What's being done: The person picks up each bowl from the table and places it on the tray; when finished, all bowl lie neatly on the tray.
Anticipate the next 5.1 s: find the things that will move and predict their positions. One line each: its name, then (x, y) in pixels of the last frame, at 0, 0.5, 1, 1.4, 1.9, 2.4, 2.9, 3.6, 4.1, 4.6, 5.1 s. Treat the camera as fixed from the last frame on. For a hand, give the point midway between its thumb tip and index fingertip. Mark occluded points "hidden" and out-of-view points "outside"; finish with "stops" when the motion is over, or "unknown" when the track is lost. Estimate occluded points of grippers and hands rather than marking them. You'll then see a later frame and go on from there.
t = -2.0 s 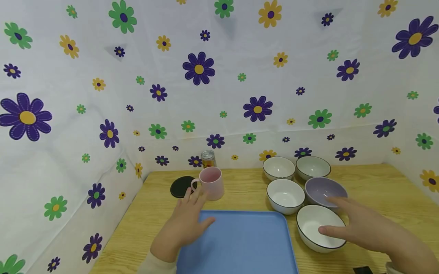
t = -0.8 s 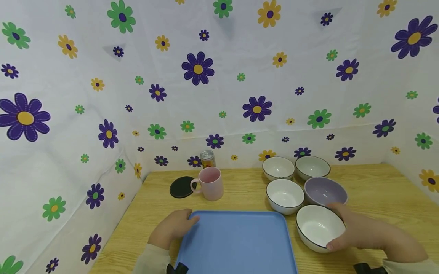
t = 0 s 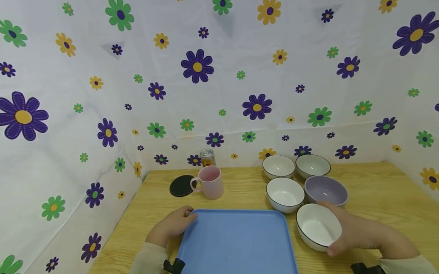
white bowl with dark rim: (320, 228) (320, 228) (316, 226) (315, 226) (315, 228) (316, 229) (317, 230) (300, 232) (287, 237) (283, 240) (277, 240)
right hand: (318, 217) (317, 217) (314, 218) (314, 217) (314, 218) (315, 217) (316, 219) (299, 223) (287, 226) (283, 229) (277, 231)

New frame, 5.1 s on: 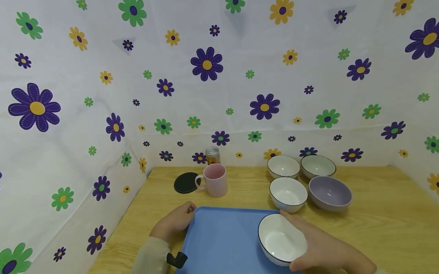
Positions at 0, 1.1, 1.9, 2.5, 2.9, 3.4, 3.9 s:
white bowl with dark rim: (283, 240) (268, 238) (257, 234) (253, 233) (243, 231) (229, 225) (220, 217)
right hand: (283, 230) (268, 227) (258, 225) (254, 225) (245, 223) (232, 217) (217, 213)

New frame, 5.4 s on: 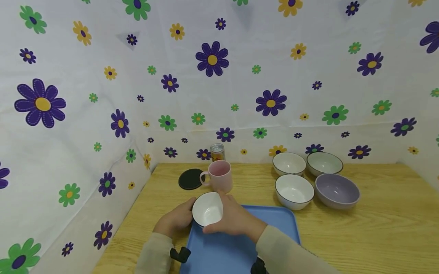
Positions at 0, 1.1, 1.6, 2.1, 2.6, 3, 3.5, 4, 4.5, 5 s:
right hand: (212, 206) (231, 198) (267, 191) (319, 169) (339, 174) (338, 178) (332, 184) (330, 184) (328, 183) (331, 181)

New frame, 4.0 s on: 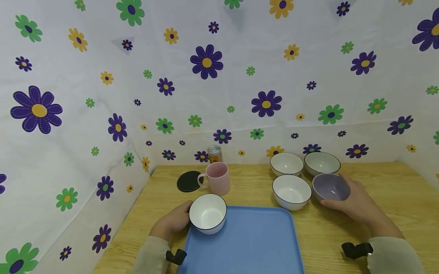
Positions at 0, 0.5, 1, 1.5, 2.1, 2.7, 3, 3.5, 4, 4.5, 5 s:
purple bowl: (333, 190) (332, 188) (334, 186) (331, 179) (309, 181) (292, 189) (284, 194) (277, 199) (272, 200) (268, 206) (265, 213)
right hand: (327, 184) (326, 183) (328, 181) (326, 174) (305, 179) (288, 186) (281, 191) (274, 197) (268, 199) (264, 204) (261, 210)

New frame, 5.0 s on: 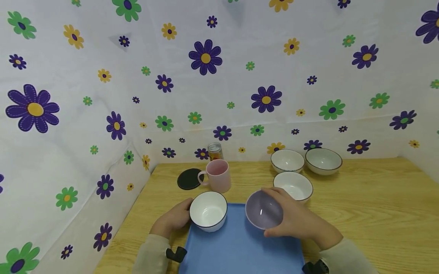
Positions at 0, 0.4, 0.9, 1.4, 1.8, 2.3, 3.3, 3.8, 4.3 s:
right hand: (262, 208) (261, 209) (262, 207) (269, 206) (271, 207) (270, 206) (287, 182) (292, 181) (290, 185)

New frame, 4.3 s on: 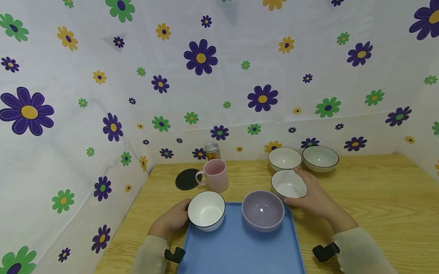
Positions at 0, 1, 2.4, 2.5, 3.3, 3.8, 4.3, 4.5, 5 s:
white bowl with dark rim: (290, 186) (289, 186) (300, 192) (300, 190) (281, 194) (259, 213) (247, 231) (244, 238) (237, 245)
right hand: (288, 182) (286, 182) (295, 187) (295, 186) (275, 189) (253, 210) (241, 228) (238, 234) (231, 239)

